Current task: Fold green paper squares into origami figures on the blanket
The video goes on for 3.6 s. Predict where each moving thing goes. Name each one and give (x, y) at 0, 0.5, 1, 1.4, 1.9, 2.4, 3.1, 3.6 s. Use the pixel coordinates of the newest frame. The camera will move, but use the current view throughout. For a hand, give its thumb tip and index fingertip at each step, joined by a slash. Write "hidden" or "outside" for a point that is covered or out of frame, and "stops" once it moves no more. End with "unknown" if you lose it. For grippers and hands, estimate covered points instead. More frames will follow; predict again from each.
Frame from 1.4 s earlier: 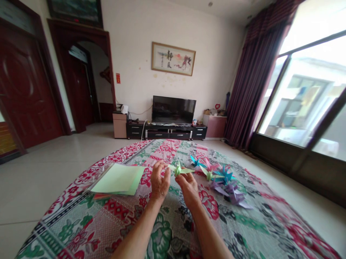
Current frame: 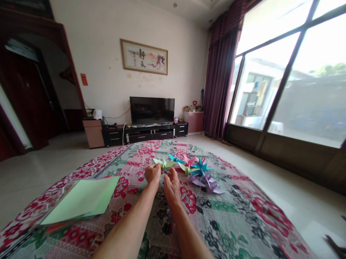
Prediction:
light green origami crane: (164, 165) (169, 162) (170, 164) (172, 162) (170, 162) (171, 163) stops
left hand: (158, 164)/(161, 166) (165, 160)/(167, 162) (165, 163)/(168, 166) (167, 162)/(170, 166) (165, 162)/(167, 164) unknown
right hand: (165, 175)/(169, 167) (169, 177)/(170, 169) (171, 178)/(168, 173) (172, 177)/(169, 173) stops

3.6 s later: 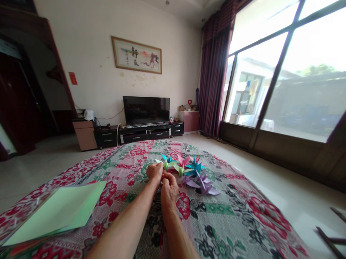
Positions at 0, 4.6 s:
right hand: (166, 179)/(163, 175) (172, 175)/(173, 167)

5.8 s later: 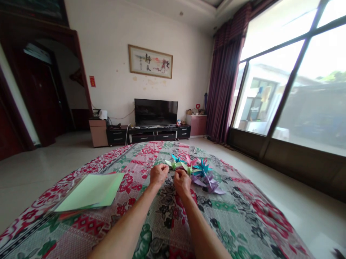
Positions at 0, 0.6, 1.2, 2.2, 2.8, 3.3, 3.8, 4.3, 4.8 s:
light green paper square: (89, 191) (89, 191) (83, 194) (134, 182) (152, 184) (156, 196) (158, 194) (159, 190) (161, 186)
left hand: (168, 167)/(170, 168) (127, 179)/(128, 175) (104, 189)/(107, 189) (146, 188)/(148, 190) (141, 177)/(143, 177) (148, 183)/(148, 183) (148, 180)/(147, 183) (144, 180)/(144, 173) (149, 190)/(150, 174)
right hand: (178, 172)/(174, 171) (144, 185)/(137, 181) (132, 195)/(126, 190) (147, 177)/(144, 182) (161, 179)/(161, 178) (171, 183)/(167, 182) (170, 184)/(168, 185) (170, 182)/(169, 186) (171, 184)/(170, 183)

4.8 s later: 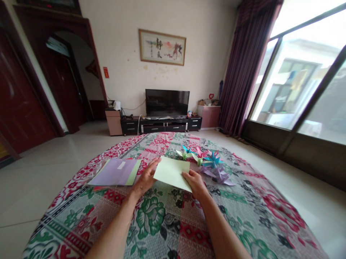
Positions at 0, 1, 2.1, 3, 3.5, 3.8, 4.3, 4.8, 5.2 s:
light green paper square: (173, 173) (172, 168) (172, 169) (172, 169) (174, 167) (173, 165) (171, 173) stops
left hand: (163, 176)/(162, 162) (162, 172)/(162, 177) (162, 169)/(164, 170) (160, 168)/(160, 172) (163, 171)/(164, 171) (162, 169)/(161, 172) (160, 166)/(156, 172) (159, 168)/(159, 170) (158, 167)/(159, 170)
right hand: (182, 173)/(181, 172) (191, 168)/(182, 167) (183, 170)/(180, 171) (183, 170)/(179, 171) (186, 167)/(183, 169) (183, 171)/(179, 169) stops

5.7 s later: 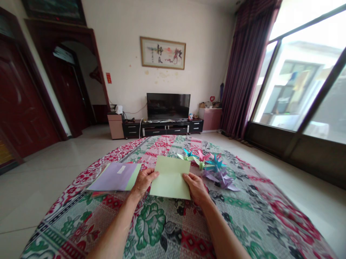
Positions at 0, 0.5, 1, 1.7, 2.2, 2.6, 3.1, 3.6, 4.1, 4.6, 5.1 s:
light green paper square: (171, 177) (167, 171) (171, 179) (173, 179) (178, 177) (172, 178) (170, 175) (168, 178) (171, 180) (172, 184) (174, 188)
left hand: (160, 173)/(160, 174) (155, 167)/(154, 167) (159, 171)/(159, 175) (152, 175)/(159, 171) (170, 191)/(177, 179) (161, 185)/(172, 183) (157, 182)/(166, 180) (157, 181)/(161, 171) (162, 178)/(165, 175) (166, 180)/(164, 171) (168, 186)/(167, 180)
right hand: (183, 175)/(180, 174) (192, 167)/(184, 170) (184, 173)/(182, 166) (184, 178)/(185, 168) (187, 176)/(188, 170) (179, 177)/(179, 171) (170, 198)/(168, 183) (179, 185)/(176, 178) (180, 183)/(177, 185) (181, 185)/(180, 178) (178, 186)/(180, 175)

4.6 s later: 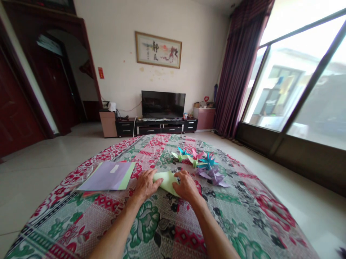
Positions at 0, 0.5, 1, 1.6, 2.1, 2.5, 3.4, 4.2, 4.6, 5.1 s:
light green paper square: (167, 182) (168, 185) (170, 184) (169, 179) (167, 179) (164, 183) (157, 175) stops
left hand: (161, 178)/(158, 169) (162, 184)/(161, 178) (161, 181)/(162, 176) (163, 173)/(166, 174) (161, 176)/(164, 161) (164, 172)/(166, 170) (153, 166)/(155, 164) (153, 165)/(155, 164) stops
right hand: (175, 183)/(174, 176) (172, 184)/(174, 173) (174, 180)/(171, 171) (173, 175)/(170, 164) (171, 173)/(169, 176) (170, 175)/(167, 178) (176, 172)/(177, 175) (179, 172)/(180, 167) stops

